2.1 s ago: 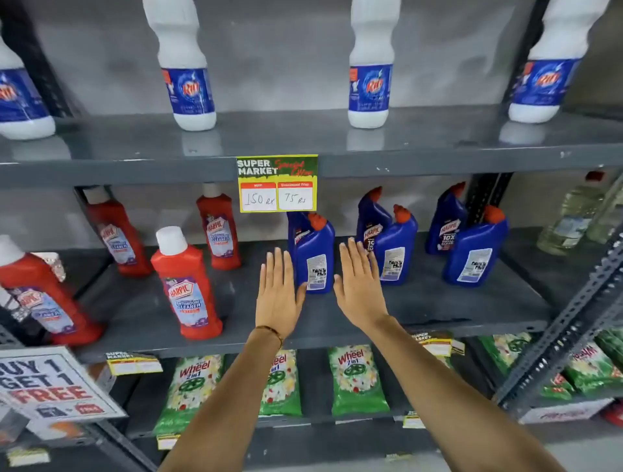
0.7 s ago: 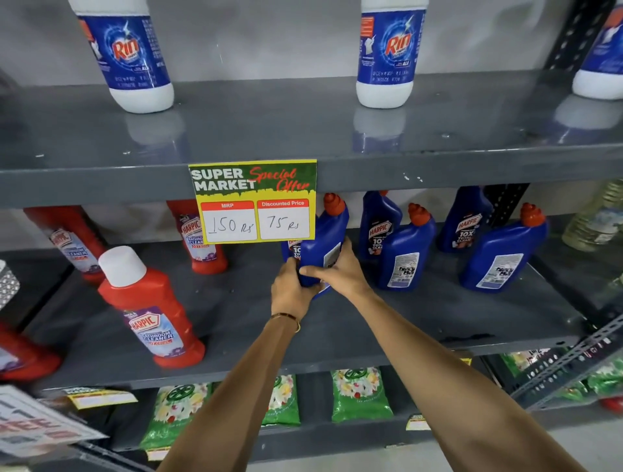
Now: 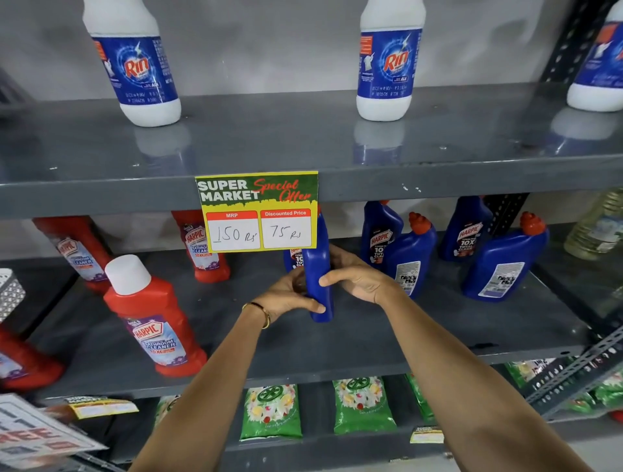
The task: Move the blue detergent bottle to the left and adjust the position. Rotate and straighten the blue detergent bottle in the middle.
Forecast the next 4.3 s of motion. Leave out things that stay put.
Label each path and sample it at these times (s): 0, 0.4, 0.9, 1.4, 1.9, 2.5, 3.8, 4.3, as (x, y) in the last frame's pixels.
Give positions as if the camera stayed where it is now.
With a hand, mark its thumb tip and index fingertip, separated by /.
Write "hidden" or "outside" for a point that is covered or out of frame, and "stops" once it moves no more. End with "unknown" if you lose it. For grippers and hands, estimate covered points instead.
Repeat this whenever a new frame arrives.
blue Harpic bottle with orange cap: (317, 268) (309, 262) (306, 276) (300, 275) stops
blue Harpic bottle with orange cap: (409, 258) (409, 258) (409, 258) (409, 258) (409, 258) (407, 258) (409, 252) (397, 263)
left hand: (324, 312)/(325, 275) (328, 291)/(295, 265) (306, 306)/(289, 289) (301, 311)/(277, 304) (389, 308)/(366, 288) (402, 289)/(386, 265) (433, 282)/(389, 264) (389, 293)/(376, 279)
right hand: (316, 284)/(303, 250) (312, 284)/(313, 257) (317, 298)/(314, 274) (329, 300)/(338, 274) (414, 297)/(433, 289) (414, 281)/(411, 262) (415, 271)/(407, 253) (413, 281)/(402, 259)

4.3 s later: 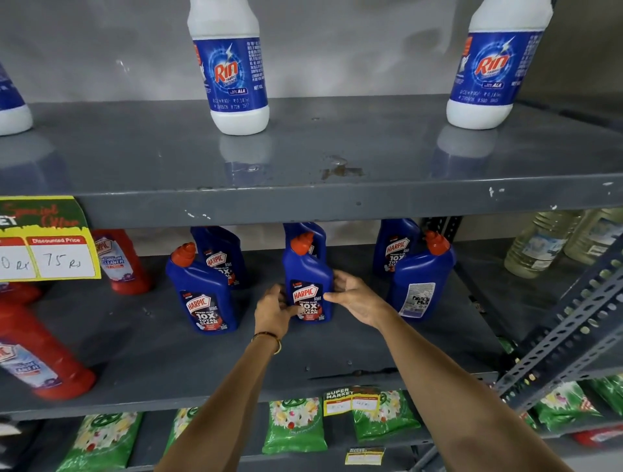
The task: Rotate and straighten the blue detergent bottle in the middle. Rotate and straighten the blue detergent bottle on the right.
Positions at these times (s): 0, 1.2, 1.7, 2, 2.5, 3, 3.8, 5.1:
blue Harpic bottle with orange cap: (422, 279) (422, 279) (419, 274) (418, 258) (432, 270) (417, 264) (416, 272) (440, 315)
left hand: (300, 311)/(290, 296) (396, 316)/(375, 287) (415, 305)/(399, 277) (421, 285)/(398, 280) (421, 309)/(420, 289) (420, 297)/(394, 281) (413, 305)/(390, 293) (431, 353)/(408, 341)
right hand: (322, 300)/(319, 275) (420, 301)/(448, 288) (420, 298)/(419, 282) (407, 278)/(409, 253) (431, 282)/(415, 262) (433, 268)/(423, 246) (426, 302)/(417, 281) (439, 351)/(438, 337)

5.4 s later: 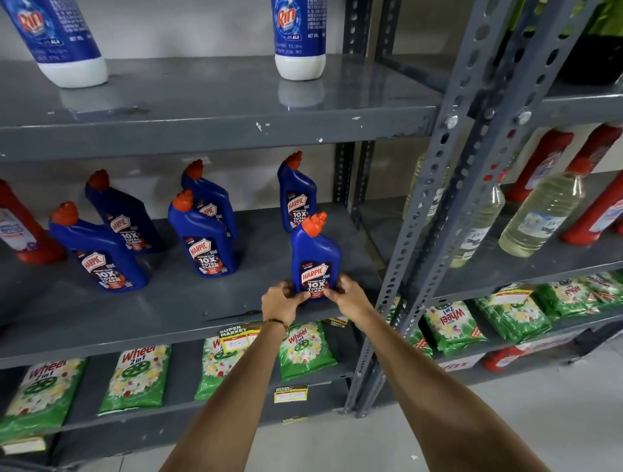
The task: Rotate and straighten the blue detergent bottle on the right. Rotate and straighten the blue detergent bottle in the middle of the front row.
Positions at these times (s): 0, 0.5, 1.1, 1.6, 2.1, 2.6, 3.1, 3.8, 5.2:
blue Harpic bottle with orange cap: (201, 237) (201, 237) (201, 237) (201, 237) (205, 237) (199, 262) (198, 273) stops
left hand: (311, 293)/(296, 287) (277, 294)/(259, 288) (191, 301)/(177, 291) (192, 270)/(177, 260) (199, 273)/(197, 265) (194, 297)/(187, 288) (192, 307)/(186, 296) (154, 310)/(150, 299) (92, 291)/(94, 273)
right hand: (322, 292)/(326, 281) (326, 296)/(339, 283) (263, 305)/(286, 297) (219, 271)/(242, 257) (224, 262)/(233, 255) (219, 288)/(228, 279) (220, 298)/(226, 292) (224, 308)/(248, 292) (123, 283)/(146, 265)

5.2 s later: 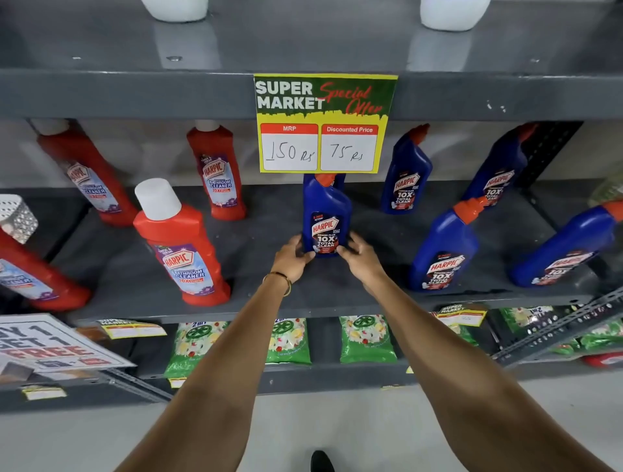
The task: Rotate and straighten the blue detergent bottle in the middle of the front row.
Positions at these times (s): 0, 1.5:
blue Harpic bottle with orange cap: (326, 216) (330, 258)
left hand: (314, 254)/(303, 235) (315, 287)/(299, 277)
right hand: (336, 249)/(346, 231) (346, 287)/(354, 274)

